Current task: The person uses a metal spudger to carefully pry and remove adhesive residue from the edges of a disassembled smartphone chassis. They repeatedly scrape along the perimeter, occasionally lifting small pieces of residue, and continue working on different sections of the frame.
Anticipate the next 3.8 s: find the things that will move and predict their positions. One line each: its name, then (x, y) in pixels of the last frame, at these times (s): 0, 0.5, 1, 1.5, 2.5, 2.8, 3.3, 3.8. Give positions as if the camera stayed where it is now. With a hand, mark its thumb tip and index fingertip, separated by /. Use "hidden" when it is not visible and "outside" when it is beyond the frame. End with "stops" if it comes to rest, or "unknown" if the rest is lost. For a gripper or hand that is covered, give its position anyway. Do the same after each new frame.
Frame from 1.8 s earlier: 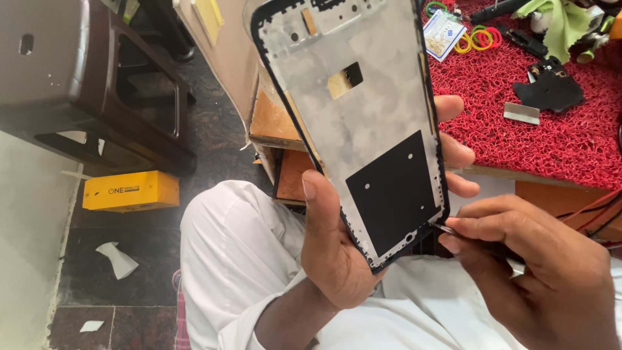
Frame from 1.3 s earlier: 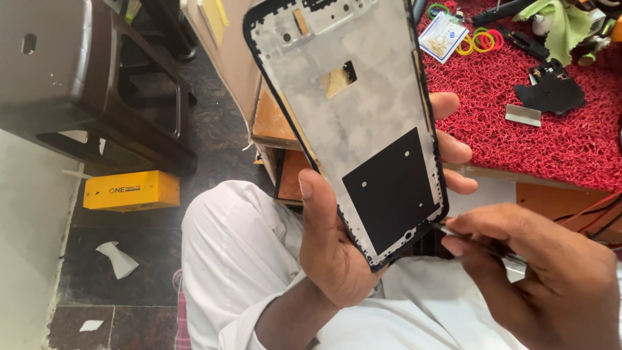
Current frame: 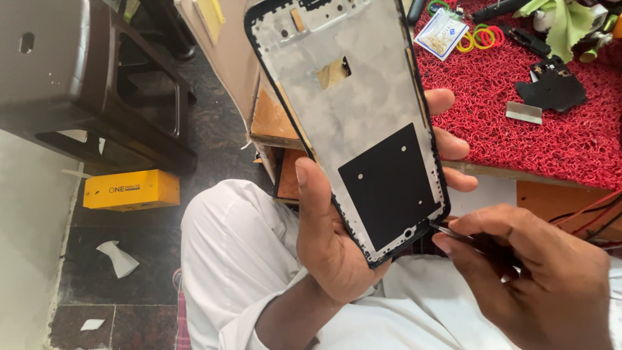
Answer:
smartphone chassis frame: (348, 122) (351, 117) (352, 118) (352, 116) (366, 114) (364, 115) (365, 114) (376, 121)
metal tweezers: (469, 242) (473, 247) (470, 242) (475, 234) (467, 240) (467, 234) (462, 237) (484, 227)
left hand: (291, 162)/(416, 113) (291, 154)/(418, 118) (297, 166)/(416, 111) (296, 160)/(412, 110) (305, 145)/(418, 115) (303, 138)/(419, 115) (302, 137)/(419, 119) (313, 134)/(425, 109)
right hand: (448, 242)/(467, 223) (448, 244)/(466, 227) (448, 244)/(466, 220) (448, 243)/(463, 219) (443, 245)/(461, 222) (450, 241)/(460, 220) (450, 249)/(454, 225) (465, 231)/(464, 208)

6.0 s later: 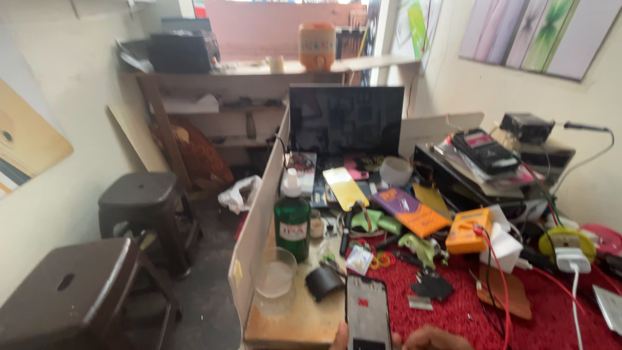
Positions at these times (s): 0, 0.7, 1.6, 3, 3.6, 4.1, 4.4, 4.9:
smartphone chassis frame: (368, 316) (366, 339) (370, 340) (377, 289) stops
metal tweezers: hidden (416, 341) (431, 339) hidden outside outside outside outside
flat metal razor blade: (421, 303) (421, 303) (421, 303) hidden hidden (469, 302) (448, 313) (433, 339)
left hand: (337, 308)/(377, 304) (337, 322)/(384, 328) (340, 322)/(386, 327) (384, 284)/(366, 261) outside outside outside outside
right hand: (409, 349)/(408, 346) outside/(408, 344) (420, 339)/(413, 338) (420, 304)/(426, 296) (481, 312)/(468, 302) (475, 315)/(484, 320) (451, 317)/(458, 317) (434, 342)/(439, 321)

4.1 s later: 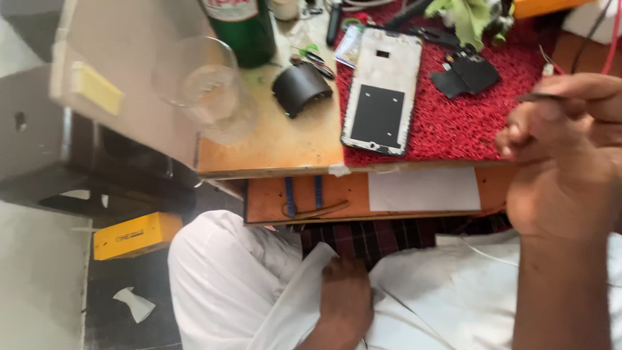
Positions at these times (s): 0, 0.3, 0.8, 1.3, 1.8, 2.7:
metal tweezers: (357, 311) (357, 311) (360, 313) (366, 317) (385, 329) hidden
flat metal razor blade: (540, 97) (500, 119) (469, 166) (427, 252) stops
left hand: (368, 300)/(357, 276) (349, 308)/(363, 304) (388, 242)/(407, 234) (438, 303)/(447, 203) (433, 302)/(448, 223) (427, 289)/(439, 228)
right hand: (546, 117)/(557, 123) (504, 125)/(517, 124) (471, 170)/(489, 139) (451, 286)/(448, 271) (443, 285)/(440, 279) (440, 284)/(431, 278)

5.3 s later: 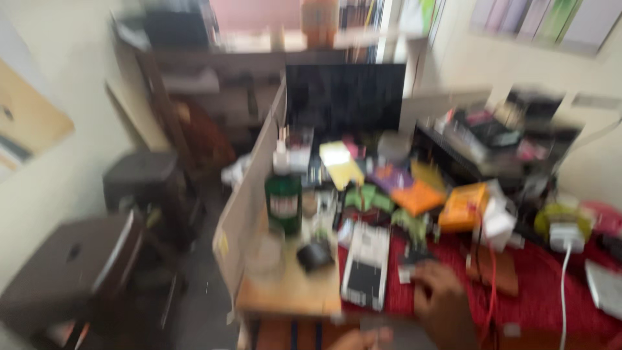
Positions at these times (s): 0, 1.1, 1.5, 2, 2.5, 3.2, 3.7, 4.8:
metal tweezers: hidden (378, 346) outside outside outside outside (326, 328) (409, 266)
left hand: (379, 337)/(390, 324) outside/(384, 339) outside outside outside outside (319, 319)/(333, 306) (325, 337)/outside
right hand: (420, 278)/(416, 268) (393, 342)/(389, 339) outside/(397, 346) outside (431, 349)/(418, 337) (448, 249)/(448, 257) outside/(334, 332) (395, 276)/(404, 258)

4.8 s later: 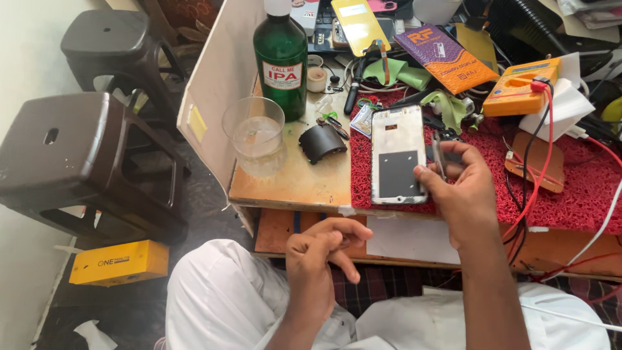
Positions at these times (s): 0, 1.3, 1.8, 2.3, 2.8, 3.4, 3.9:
smartphone chassis frame: (399, 156) (262, 335) outside outside outside outside outside
metal tweezers: (438, 158) outside outside outside outside outside outside
left hand: (334, 235)/(358, 255) (205, 325)/(265, 296) outside/(234, 321) outside/(241, 328) outside/(245, 328) outside/(254, 343) outside/(268, 348)
right hand: (418, 170)/(432, 150) outside outside outside outside outside outside

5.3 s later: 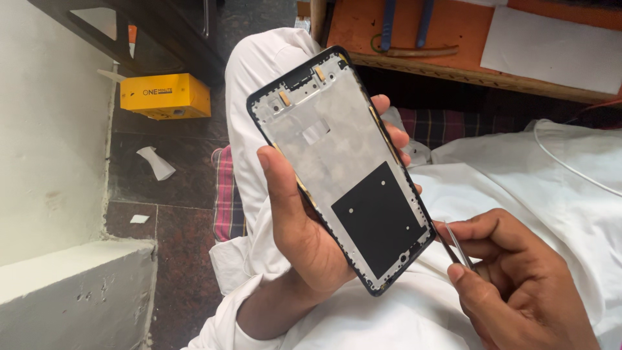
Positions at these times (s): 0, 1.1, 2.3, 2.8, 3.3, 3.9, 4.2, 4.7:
smartphone chassis frame: (341, 168) (339, 176) (332, 183) (342, 180) (333, 175) stops
metal tweezers: (459, 253) (454, 255) (451, 251) (455, 236) (464, 236) (469, 248) stops
left hand: (253, 155)/(370, 127) (250, 171)/(375, 129) (240, 193)/(375, 143) (251, 171)/(371, 135) (244, 172)/(354, 125) (241, 182)/(356, 127) (241, 186)/(356, 119) (244, 199)/(359, 130)
right hand: (459, 270)/(456, 239) (450, 264)/(457, 256) (439, 254)/(447, 251) (445, 239)/(450, 225) (450, 240)/(446, 213) (444, 238)/(435, 213) stops

